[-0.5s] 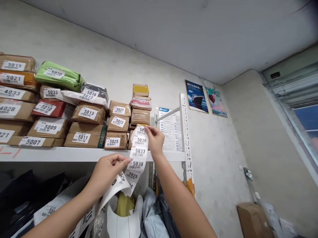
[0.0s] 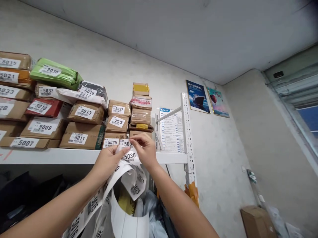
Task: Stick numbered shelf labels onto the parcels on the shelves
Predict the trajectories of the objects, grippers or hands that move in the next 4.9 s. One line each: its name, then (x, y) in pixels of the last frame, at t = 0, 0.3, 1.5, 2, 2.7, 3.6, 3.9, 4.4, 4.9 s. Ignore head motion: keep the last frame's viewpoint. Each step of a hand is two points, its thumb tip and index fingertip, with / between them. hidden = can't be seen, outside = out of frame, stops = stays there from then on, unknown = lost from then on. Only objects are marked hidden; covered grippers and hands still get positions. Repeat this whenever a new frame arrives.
strip of numbered labels: (122, 175) (119, 181) (102, 132) (116, 167) outside outside (147, 210) (128, 175) (123, 176)
label 5035: (127, 143) (144, 129) (147, 127) (143, 127) stops
label 5036: (130, 157) (132, 160) hidden hidden (128, 199) (161, 201) (149, 176) (137, 134) (141, 115)
label 5037: (131, 166) (125, 173) hidden (134, 152) outside (171, 233) (153, 187) (138, 147) (130, 151)
label 5038: hidden hidden (132, 151) hidden hidden hidden hidden (135, 160) (128, 165)
label 5025: hidden hidden hidden (120, 168) outside hidden hidden hidden hidden
left hand: (132, 145)/(123, 154) (136, 143)/(124, 158) (141, 129)/(141, 126) (137, 130)/(129, 130) (100, 237)/(112, 213) (161, 200)/(159, 198) (152, 173)/(147, 182) (139, 147)/(135, 147) (129, 147)/(131, 153)
right hand: (130, 139)/(129, 140) (146, 125)/(145, 126) (144, 129)/(143, 125) (141, 128)/(142, 124) outside/(130, 199) (160, 208)/(161, 196) (155, 181)/(153, 174) (138, 131)/(138, 131) (140, 112)/(142, 107)

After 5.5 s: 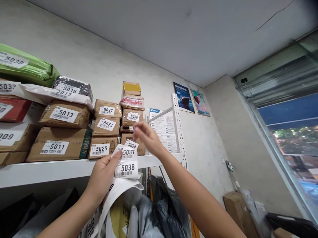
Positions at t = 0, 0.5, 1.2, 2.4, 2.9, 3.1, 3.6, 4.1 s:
strip of numbered labels: (122, 185) (139, 195) (131, 180) (108, 179) (119, 180) (122, 177) (100, 167) hidden
label 5037: (128, 153) (148, 161) (132, 141) (132, 103) stops
label 5038: (127, 169) (146, 177) (137, 154) (123, 131) (130, 141) (130, 138) (135, 87) (135, 89)
label 5024: hidden hidden hidden (122, 145) (131, 154) (131, 151) (111, 145) hidden
label 5025: hidden hidden hidden (120, 161) (133, 166) (133, 164) (108, 159) hidden
left hand: (125, 150)/(127, 156) (144, 164)/(142, 170) (137, 143)/(134, 146) (116, 143)/(116, 154) (129, 143)/(127, 153) (129, 141)/(126, 147) (105, 151)/(106, 151) unknown
right hand: (135, 129)/(133, 127) (147, 160)/(149, 155) (137, 135)/(138, 135) (130, 112)/(126, 113) (130, 138)/(131, 136) (133, 133)/(133, 134) (140, 85)/(138, 85) (138, 87)/(137, 84)

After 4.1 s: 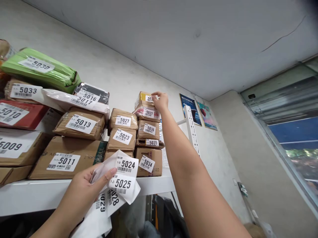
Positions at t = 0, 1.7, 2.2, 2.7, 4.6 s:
small cardboard box with yellow tape: (147, 100) (205, 158) (202, 158) (189, 125) hidden
right hand: (153, 96)/(152, 94) (195, 169)/(226, 178) (193, 169)/(224, 178) (181, 132)/(196, 139) unknown

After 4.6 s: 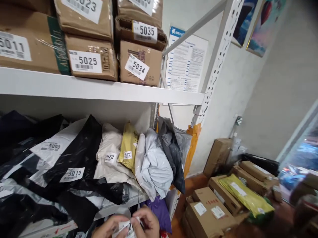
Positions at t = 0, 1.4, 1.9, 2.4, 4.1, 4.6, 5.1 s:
strip of numbered labels: (125, 230) hidden hidden (169, 177) hidden hidden (156, 179)
dark gray plastic mailer bag: (170, 153) (170, 153) (170, 153) (171, 145) (161, 148) (162, 148) (172, 148)
label 5024: (125, 227) hidden hidden (168, 170) hidden hidden (159, 178)
right hand: (133, 216)/(132, 217) (171, 183)/(169, 173) (173, 160)/(178, 151) (169, 161)/(168, 155) (185, 166)/(183, 164) (183, 169)/(183, 169) (179, 166)/(178, 159)

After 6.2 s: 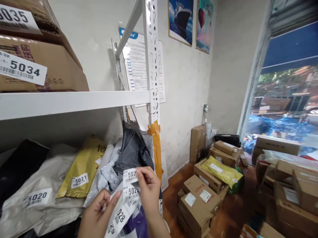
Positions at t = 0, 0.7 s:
label 5024: (131, 176) (128, 163)

